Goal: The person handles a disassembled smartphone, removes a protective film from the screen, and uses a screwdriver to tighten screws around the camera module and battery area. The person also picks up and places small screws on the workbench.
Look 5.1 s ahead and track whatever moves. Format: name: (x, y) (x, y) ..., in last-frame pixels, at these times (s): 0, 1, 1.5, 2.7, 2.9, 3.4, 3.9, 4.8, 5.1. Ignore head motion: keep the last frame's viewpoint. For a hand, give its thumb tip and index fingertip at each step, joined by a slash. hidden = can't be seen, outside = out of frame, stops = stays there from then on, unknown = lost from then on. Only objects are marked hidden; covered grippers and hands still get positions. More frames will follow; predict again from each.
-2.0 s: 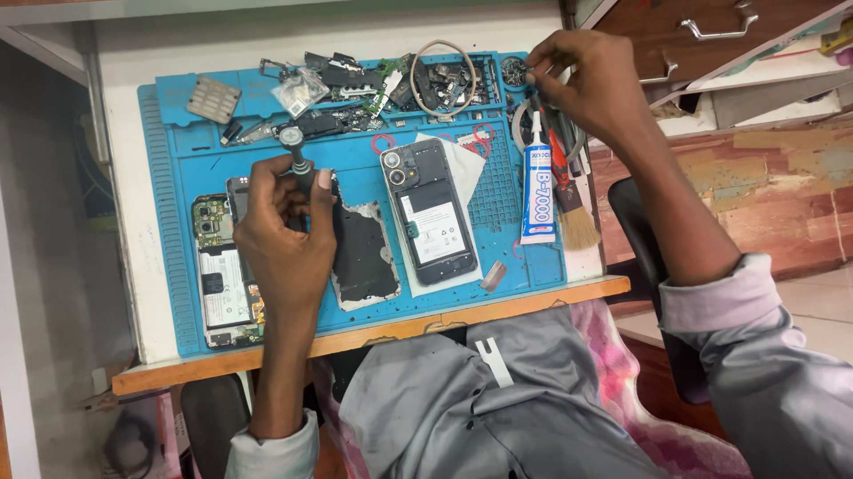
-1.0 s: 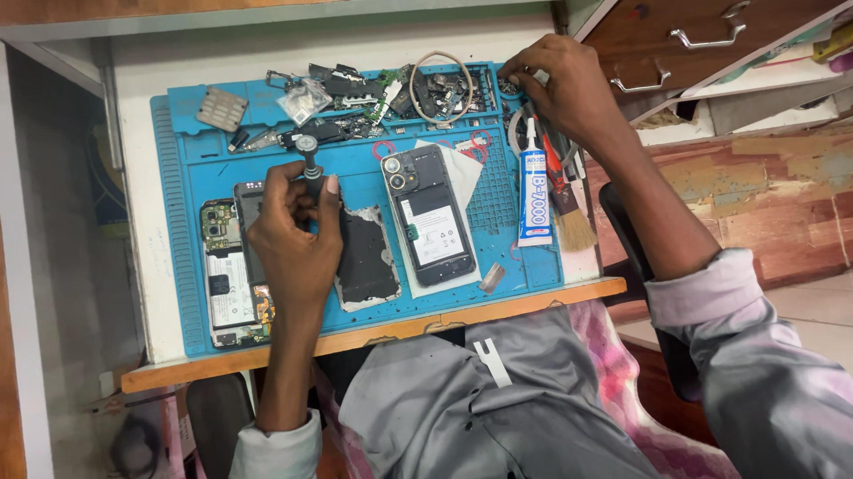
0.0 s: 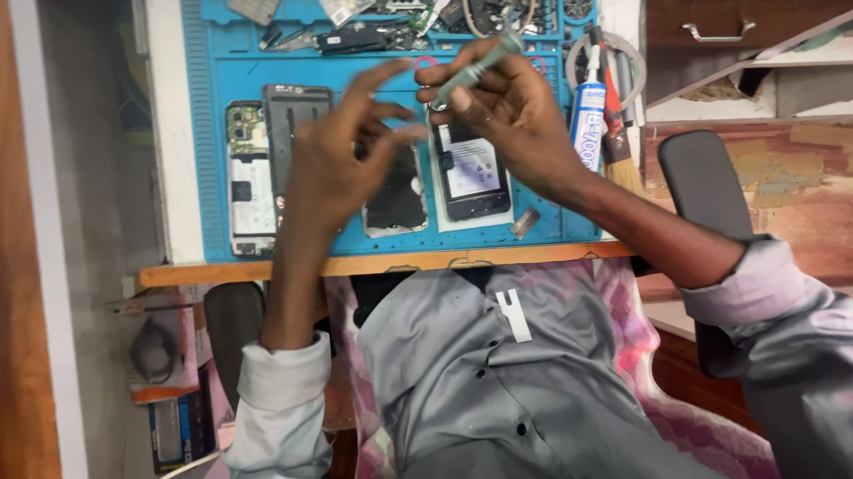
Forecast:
grey precision screwdriver: (473, 73) (447, 99) (544, 61) (544, 49) (543, 50) (536, 57) (512, 82) (513, 72) (514, 70)
left hand: (414, 134)/(397, 66) (379, 151)/(365, 116) (454, 157)/(420, 89) (460, 169)/(460, 119) stops
right hand: (455, 103)/(451, 70) (436, 115)/(457, 28) (540, 59)/(565, 7) (533, 58)/outside (531, 56)/outside (518, 72)/(559, 7) (517, 89)/(508, 50) (503, 94)/(508, 34) (499, 93)/(508, 33)

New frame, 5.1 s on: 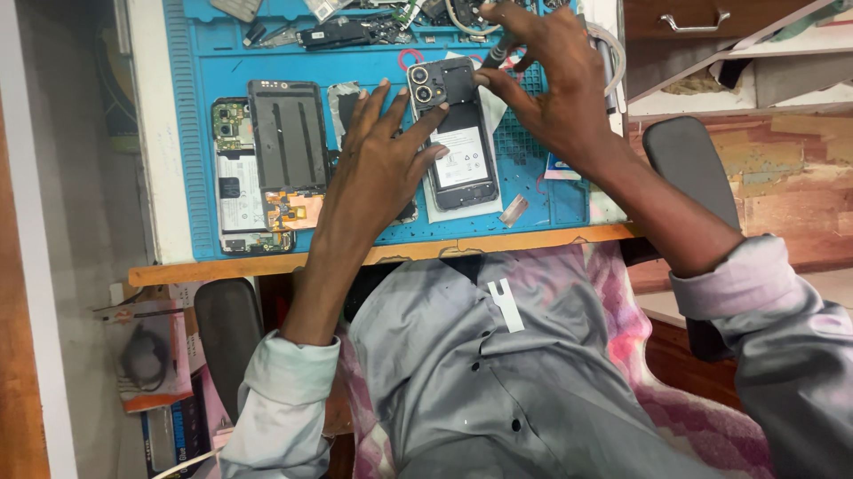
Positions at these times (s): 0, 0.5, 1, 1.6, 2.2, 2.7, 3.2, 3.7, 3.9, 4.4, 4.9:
grey precision screwdriver: (500, 52) (497, 49) (496, 65) (398, 140) (471, 144) (470, 147) (467, 155) (464, 162) (466, 163) (467, 161) (449, 182)
left hand: (445, 155)/(443, 108) (444, 153)/(442, 106) (346, 87)/(348, 57) (345, 101)/(344, 81) (413, 156)/(411, 117) (426, 173)/(423, 122) (427, 173)/(421, 124) (430, 200)/(429, 119) (426, 200)/(422, 148) (406, 199)/(413, 185) (417, 205)/(416, 176)
right hand: (485, 76)/(492, 14) (497, 60)/(498, 2) (476, 87)/(518, 11) (394, 161)/(392, 87) (465, 156)/(487, 83) (464, 163)/(484, 87) (460, 174)/(476, 97) (459, 181)/(470, 111) (459, 180)/(474, 109) (461, 180)/(477, 106) (465, 192)/(441, 155)

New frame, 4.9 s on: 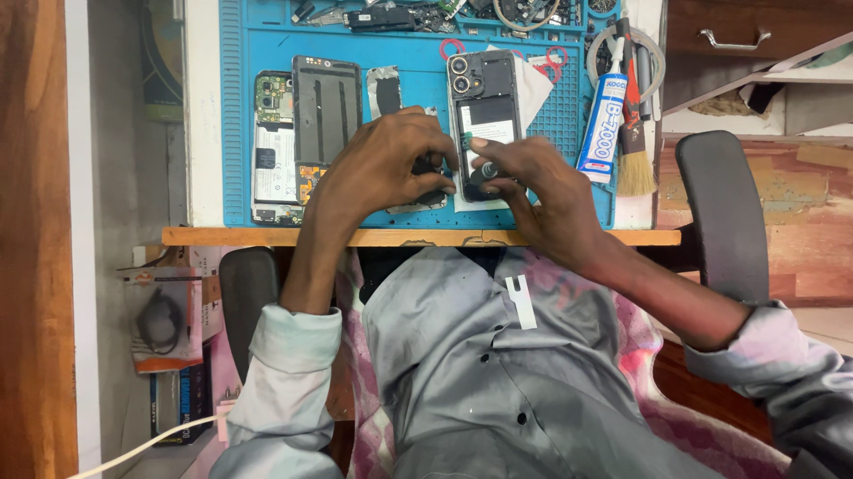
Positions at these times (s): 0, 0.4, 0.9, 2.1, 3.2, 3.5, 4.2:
grey precision screwdriver: (484, 172) (470, 177) (470, 174) (477, 181) stops
left hand: (448, 192)/(450, 164) (453, 187)/(449, 158) (453, 183)/(449, 153) (447, 145)/(480, 102) (459, 142)/(481, 102) (458, 141)/(480, 103) (453, 136)/(477, 101)
right hand: (497, 184)/(481, 143) (490, 183)/(465, 160) (501, 177)/(466, 158) (484, 195)/(460, 162) (483, 193)/(460, 177) (496, 187)/(461, 170) (485, 193)/(462, 165)

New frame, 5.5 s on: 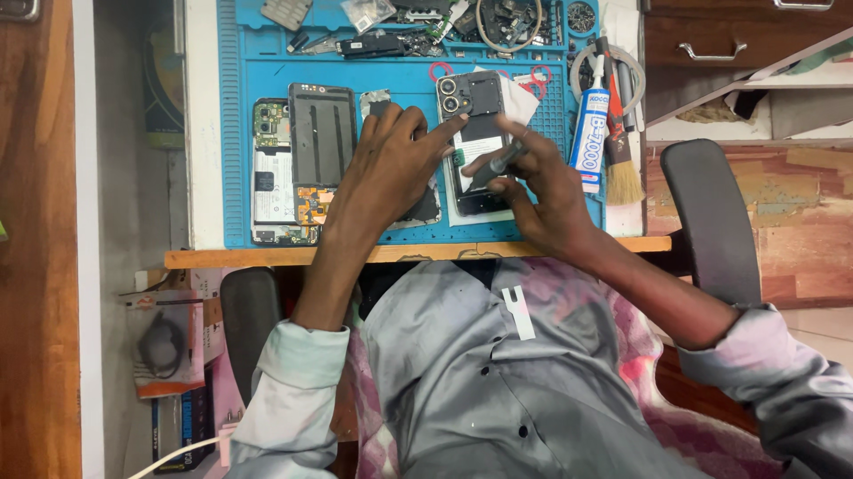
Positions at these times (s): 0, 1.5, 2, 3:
grey precision screwdriver: (496, 165) (554, 147) (554, 147) hidden
black film sheet with grey edges: (422, 202) (395, 157) (434, 136) (479, 176)
left hand: (448, 151)/(462, 120) (354, 78)/(351, 53) (289, 81)/(242, 34) (484, 150)/(482, 127)
right hand: (495, 180)/(505, 119) (438, 204)/(435, 170) (483, 174)/(469, 148) (519, 140)/(522, 134)

